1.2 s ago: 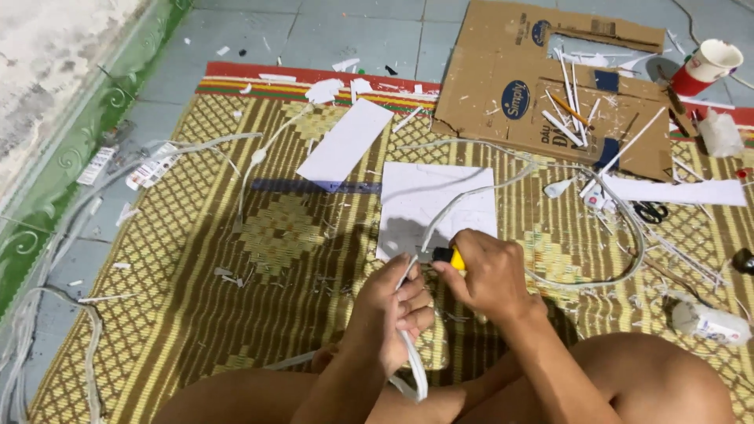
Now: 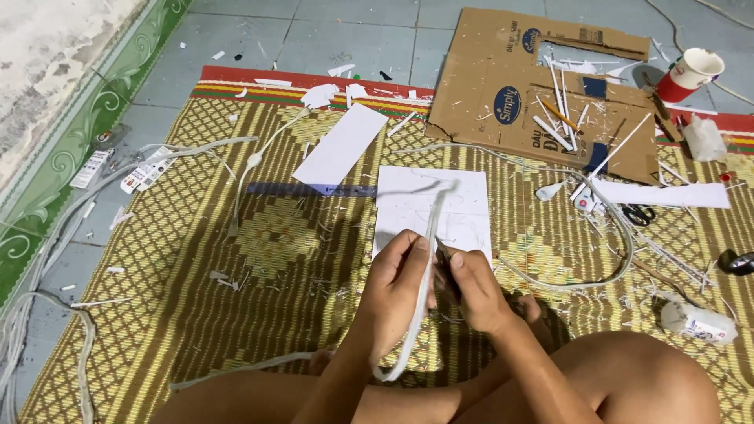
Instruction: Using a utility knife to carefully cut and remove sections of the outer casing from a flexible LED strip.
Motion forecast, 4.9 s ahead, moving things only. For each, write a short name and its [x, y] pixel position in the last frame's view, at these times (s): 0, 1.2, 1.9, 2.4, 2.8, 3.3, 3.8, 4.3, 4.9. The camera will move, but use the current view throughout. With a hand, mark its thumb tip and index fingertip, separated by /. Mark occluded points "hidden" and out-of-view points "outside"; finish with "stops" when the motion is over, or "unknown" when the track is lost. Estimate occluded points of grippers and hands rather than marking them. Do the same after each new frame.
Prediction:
white flexible LED strip: [419, 306] [420, 321] [414, 310] [436, 312] [425, 320] [413, 320] [416, 323] [415, 331] [404, 320]
yellow and black utility knife: [449, 261] [451, 262] [448, 250] [464, 238] [445, 254] [438, 266] [439, 265] [433, 266] [431, 257]
left hand: [424, 245]/[436, 262] [426, 259]/[441, 265] [412, 258]/[421, 275] [431, 271]/[435, 276] [416, 246]/[429, 264] [404, 242]/[420, 260] [411, 258]/[426, 272] [408, 263]/[429, 275] [406, 249]/[409, 249]
right hand: [455, 257]/[434, 286] [442, 262]/[448, 262] [450, 250]/[443, 273] [437, 232]/[425, 229] [454, 235]/[431, 260] [428, 264]/[431, 274] [429, 264]/[430, 265] [429, 265]/[424, 264] [428, 263]/[423, 262]

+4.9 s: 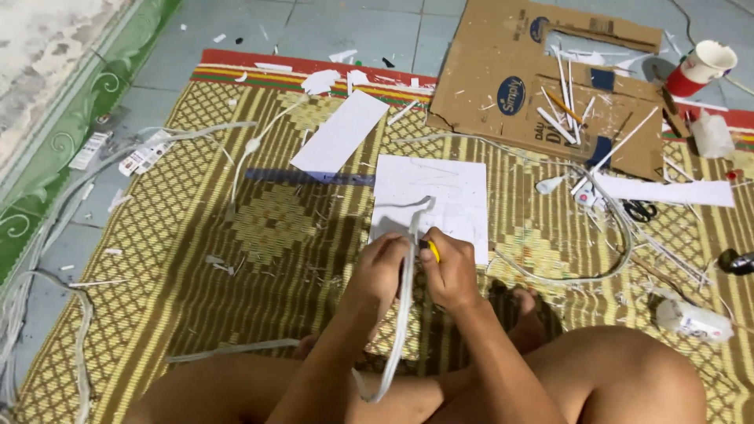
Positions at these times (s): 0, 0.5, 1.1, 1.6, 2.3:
white flexible LED strip: [404, 309] [421, 308] [419, 315] [416, 321] [411, 316]
left hand: [408, 239]/[411, 240] [406, 229]/[420, 252] [406, 240]/[422, 261] [412, 250]/[424, 278] [406, 242]/[414, 257]
right hand: [429, 254]/[424, 254] [430, 256]/[427, 262] [430, 261]/[425, 251] [494, 205]/[473, 233] [421, 257]/[426, 273]

